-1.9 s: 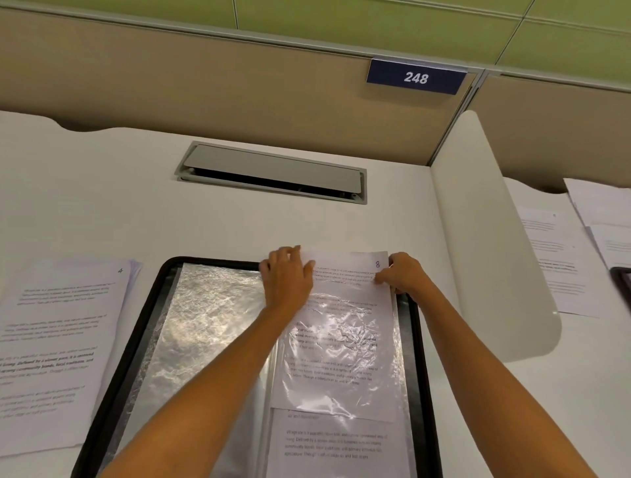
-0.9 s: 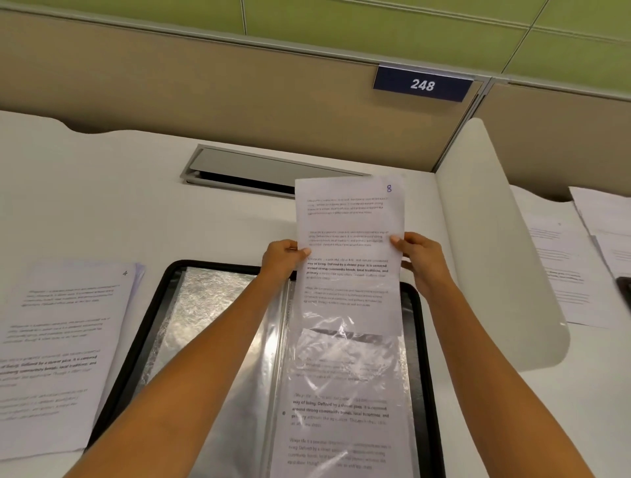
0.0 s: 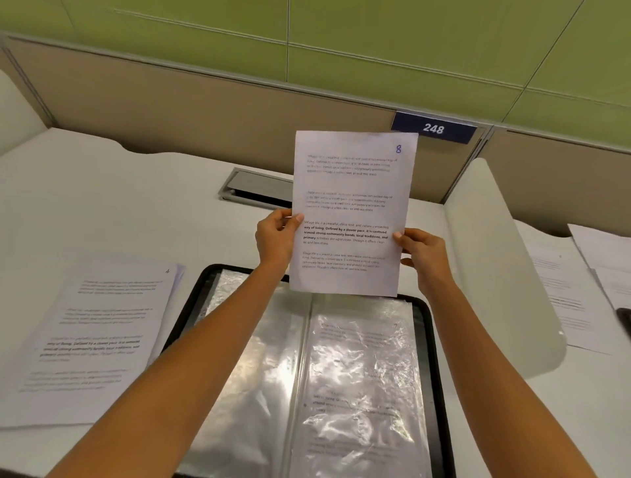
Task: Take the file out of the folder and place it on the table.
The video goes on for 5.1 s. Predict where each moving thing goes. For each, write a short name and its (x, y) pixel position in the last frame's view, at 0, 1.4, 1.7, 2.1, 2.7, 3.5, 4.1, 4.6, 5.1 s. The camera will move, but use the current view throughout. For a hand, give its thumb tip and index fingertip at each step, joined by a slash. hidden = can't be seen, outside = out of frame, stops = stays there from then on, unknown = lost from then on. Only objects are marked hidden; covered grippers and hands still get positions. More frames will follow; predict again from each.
printed sheet numbered 8: (350, 215) (108, 337) (110, 335) (92, 336) stops
clear plastic sleeve: (362, 386) (362, 386) (362, 386) (362, 386) (362, 386) (366, 392) (241, 376) (239, 370) (239, 363)
left hand: (300, 214)/(298, 214) (22, 328)/(22, 328) (40, 324)/(13, 316) (139, 300)/(122, 282) (318, 332)/(314, 296) (384, 313)/(369, 311) (251, 279)/(251, 282) (232, 277)/(229, 282) (234, 269)/(234, 261)
right hand: (397, 232)/(393, 231) (135, 337)/(142, 340) (148, 329)/(155, 333) (229, 319)/(236, 315) (363, 341)/(384, 310) (379, 314)/(388, 288) (388, 303)/(380, 296) (393, 323)/(395, 304) (387, 318)/(388, 300)

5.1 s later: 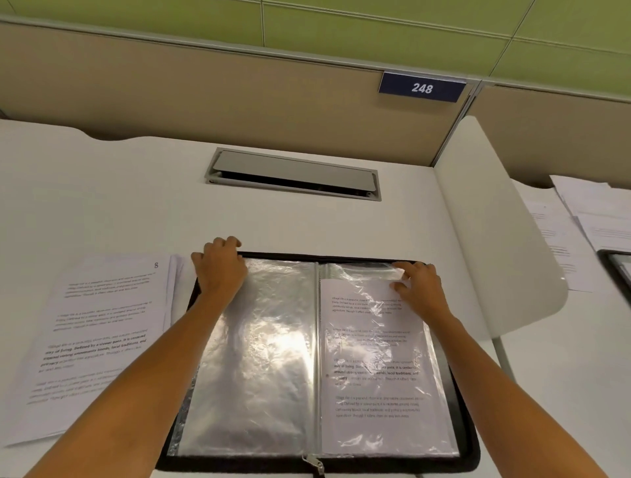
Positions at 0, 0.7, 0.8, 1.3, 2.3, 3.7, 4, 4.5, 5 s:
printed sheet numbered 1: (379, 360) (379, 360) (379, 360) (379, 360) (374, 311) (375, 202) (377, 178) (323, 188) (171, 257)
left hand: (238, 254)/(237, 246) (380, 272)/(382, 257) (380, 266)/(379, 261) (373, 292)/(374, 291) (359, 254)/(352, 236) (329, 189)/(329, 187) (326, 167)/(327, 165) (269, 171)/(270, 170) (104, 232)/(105, 235)
right hand: (395, 284)/(394, 267) (403, 267)/(402, 268) (401, 271)/(401, 271) (393, 274)/(401, 277) (387, 242)/(389, 241) (411, 192)/(408, 190) (416, 181)/(413, 177) (374, 186)/(372, 179) (231, 240)/(227, 237)

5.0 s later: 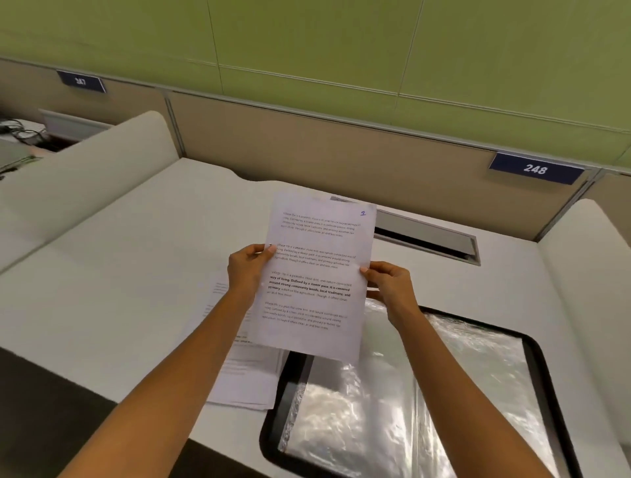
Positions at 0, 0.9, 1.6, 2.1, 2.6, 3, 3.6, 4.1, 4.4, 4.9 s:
printed sheet numbered 1: (315, 276) (232, 336) stops
bunch of clear plastic sleeves: (357, 392) (357, 392) (357, 392) (358, 383) (364, 384) (455, 406) (479, 428) (470, 425) (477, 417) (477, 417)
left hand: (272, 248)/(269, 250) (201, 304)/(191, 301) (303, 327)/(296, 318) (338, 347)/(324, 340) (372, 328)/(366, 336) (474, 353)/(468, 337) (488, 380)/(484, 347) (472, 388)/(449, 343) (468, 388)/(454, 351) (448, 365)/(433, 332)
right hand: (361, 273)/(357, 270) (274, 322)/(279, 318) (333, 335)/(340, 323) (346, 358)/(352, 341) (370, 319)/(364, 330) (447, 313)/(446, 326) (531, 380)/(528, 379) (508, 378)/(510, 358) (472, 378)/(475, 355) (455, 358)/(458, 341)

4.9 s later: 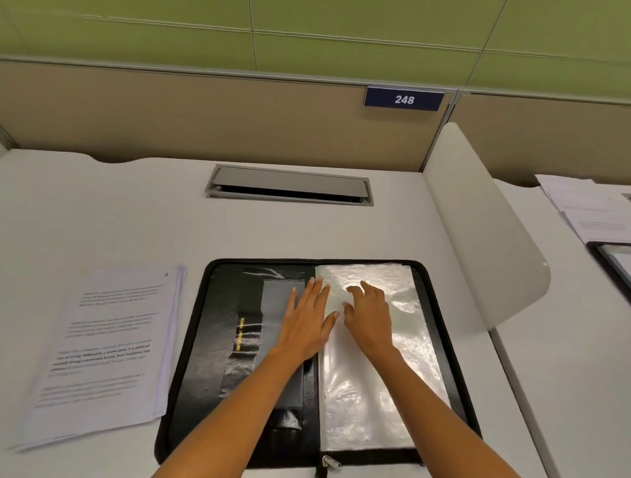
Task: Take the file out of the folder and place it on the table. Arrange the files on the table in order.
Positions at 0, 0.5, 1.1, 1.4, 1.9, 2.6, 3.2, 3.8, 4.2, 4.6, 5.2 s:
printed sheet numbered 1: (107, 348) (107, 348) (107, 348) (107, 348) (111, 346) (138, 315) (151, 267) (137, 215) (140, 203) (148, 209) (153, 211)
left hand: (338, 311)/(326, 282) (186, 296)/(181, 276) (98, 310)/(87, 293) (105, 309)/(98, 294) (106, 307)/(97, 292) (108, 286)/(93, 273) (106, 240)/(112, 242) (103, 210)/(106, 211) (108, 203)/(107, 198) (116, 210)/(111, 198) (120, 217)/(115, 204)
right hand: (349, 301)/(351, 284) (204, 299)/(212, 294) (155, 309)/(168, 311) (158, 310)/(171, 310) (165, 302)/(172, 306) (195, 287)/(192, 285) (202, 244)/(204, 242) (185, 210)/(189, 211) (185, 196)/(187, 194) (195, 206)/(196, 205) (197, 210)/(202, 207)

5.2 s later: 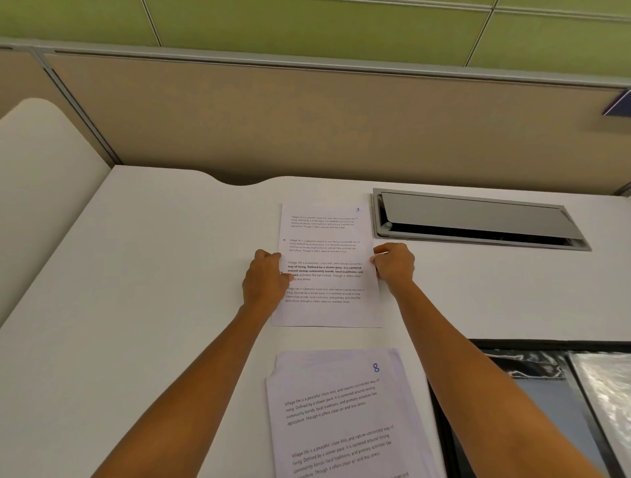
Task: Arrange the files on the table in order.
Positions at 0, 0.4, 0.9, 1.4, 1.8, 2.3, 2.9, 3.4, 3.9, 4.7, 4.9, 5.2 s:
printed sheet numbered 8: (352, 451) (352, 451) (352, 451) (352, 451) (352, 451) (354, 449) (355, 449) (360, 441) (359, 443) (360, 446) (355, 447) (333, 447)
left hand: (290, 274)/(275, 253) (290, 271)/(275, 255) (296, 306)/(281, 285) (333, 372)/(320, 340) (360, 405)/(342, 359) (358, 417)/(333, 368) (343, 424)/(310, 377) (316, 406)/(280, 375) (305, 398)/(296, 392) (305, 415)/(304, 415) (294, 417)/(292, 417) (262, 417)/(259, 419)
right hand: (374, 258)/(374, 252) (376, 257)/(383, 251) (384, 329)/(391, 331) (390, 376)/(403, 368) (391, 384)/(399, 379) (405, 384)/(408, 381) (412, 389)/(415, 394) (427, 391)/(424, 391) (418, 403)/(416, 394) (418, 402)/(415, 396) (410, 401)/(407, 396) (389, 398)/(388, 391)

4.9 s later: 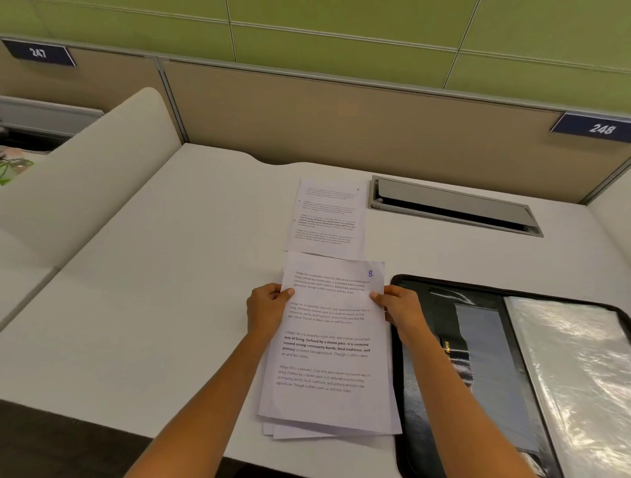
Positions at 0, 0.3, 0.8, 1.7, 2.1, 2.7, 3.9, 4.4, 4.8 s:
printed sheet numbered 8: (330, 337) (312, 331) (244, 338) (203, 350) (192, 343) (148, 326) (99, 326) stops
left hand: (290, 289)/(289, 294) (269, 285)/(267, 289) (206, 289)/(203, 294) (170, 301)/(168, 305) (164, 291)/(163, 296) (125, 276)/(125, 280) (112, 282)/(94, 275) (223, 283)/(218, 273) (280, 312)/(273, 291)
right hand: (371, 296)/(370, 294) (356, 289)/(356, 286) (295, 294)/(295, 291) (256, 303)/(259, 301) (246, 303)/(252, 299) (217, 304)/(219, 303) (187, 298)/(195, 299) (264, 297)/(270, 296) (339, 310)/(350, 307)

